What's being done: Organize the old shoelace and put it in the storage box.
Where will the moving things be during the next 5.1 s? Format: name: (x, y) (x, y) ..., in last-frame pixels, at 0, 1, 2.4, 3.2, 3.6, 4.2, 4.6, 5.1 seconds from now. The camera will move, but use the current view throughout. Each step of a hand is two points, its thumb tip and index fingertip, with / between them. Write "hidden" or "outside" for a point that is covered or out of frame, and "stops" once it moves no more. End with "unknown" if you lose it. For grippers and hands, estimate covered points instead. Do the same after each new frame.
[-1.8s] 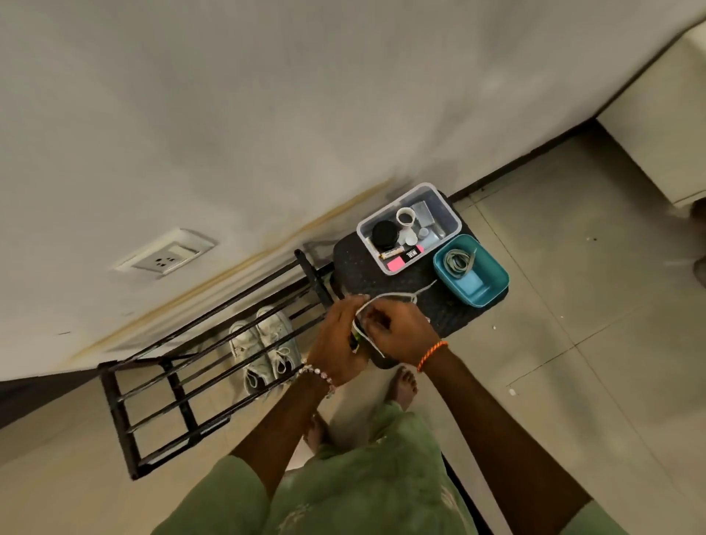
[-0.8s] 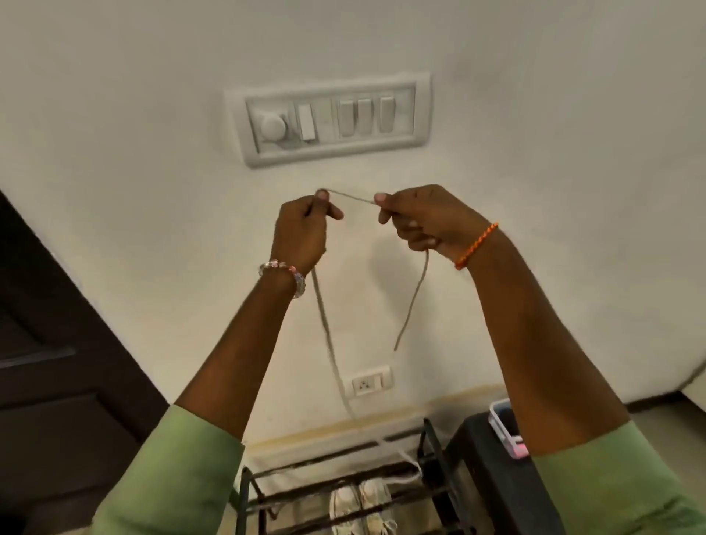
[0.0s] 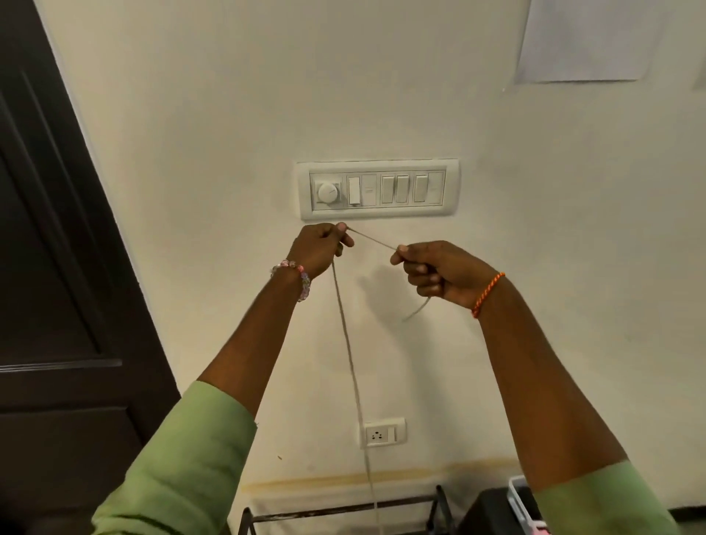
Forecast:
white shoelace: (344, 325) (329, 314) (333, 284) (401, 266) (382, 256) (418, 265) (394, 262) (411, 241)
left hand: (343, 220)/(352, 244) (377, 239)/(382, 259) (389, 225)/(383, 234) (388, 267)/(389, 280) (355, 227)/(350, 244) (395, 278)/(392, 304) (366, 218)/(363, 235) (391, 261)/(394, 276)
right hand: (400, 250)/(393, 265) (439, 161)/(439, 153) (392, 250)/(378, 253) (416, 241)/(401, 238) (409, 272)/(390, 283) (434, 230)/(425, 221) (409, 268)/(399, 281) (419, 219)/(405, 218)

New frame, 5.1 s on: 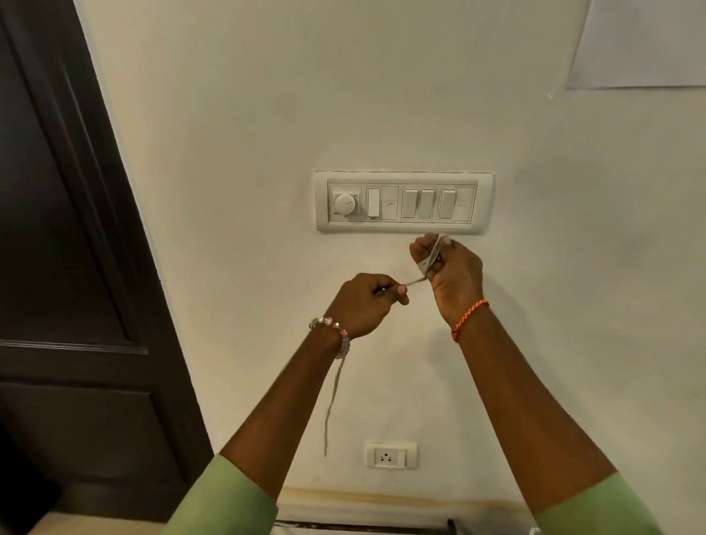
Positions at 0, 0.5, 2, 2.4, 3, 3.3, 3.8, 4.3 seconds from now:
white shoelace: (429, 263) (420, 254) (427, 303) (402, 307) (421, 302) (401, 302) (383, 319) (376, 350)
left hand: (404, 284)/(406, 300) (385, 258)/(385, 275) (401, 290)/(392, 309) (392, 273)/(390, 293) (392, 308)/(399, 307) (398, 312)/(399, 313) (377, 332)/(381, 339) (371, 355)/(369, 364)
right hand: (441, 239)/(425, 237) (440, 251)/(427, 259) (435, 283)/(418, 288) (409, 280)/(401, 295) (439, 280)/(413, 283) (419, 284)/(395, 310) (382, 315)/(365, 323) (388, 340)/(368, 349)

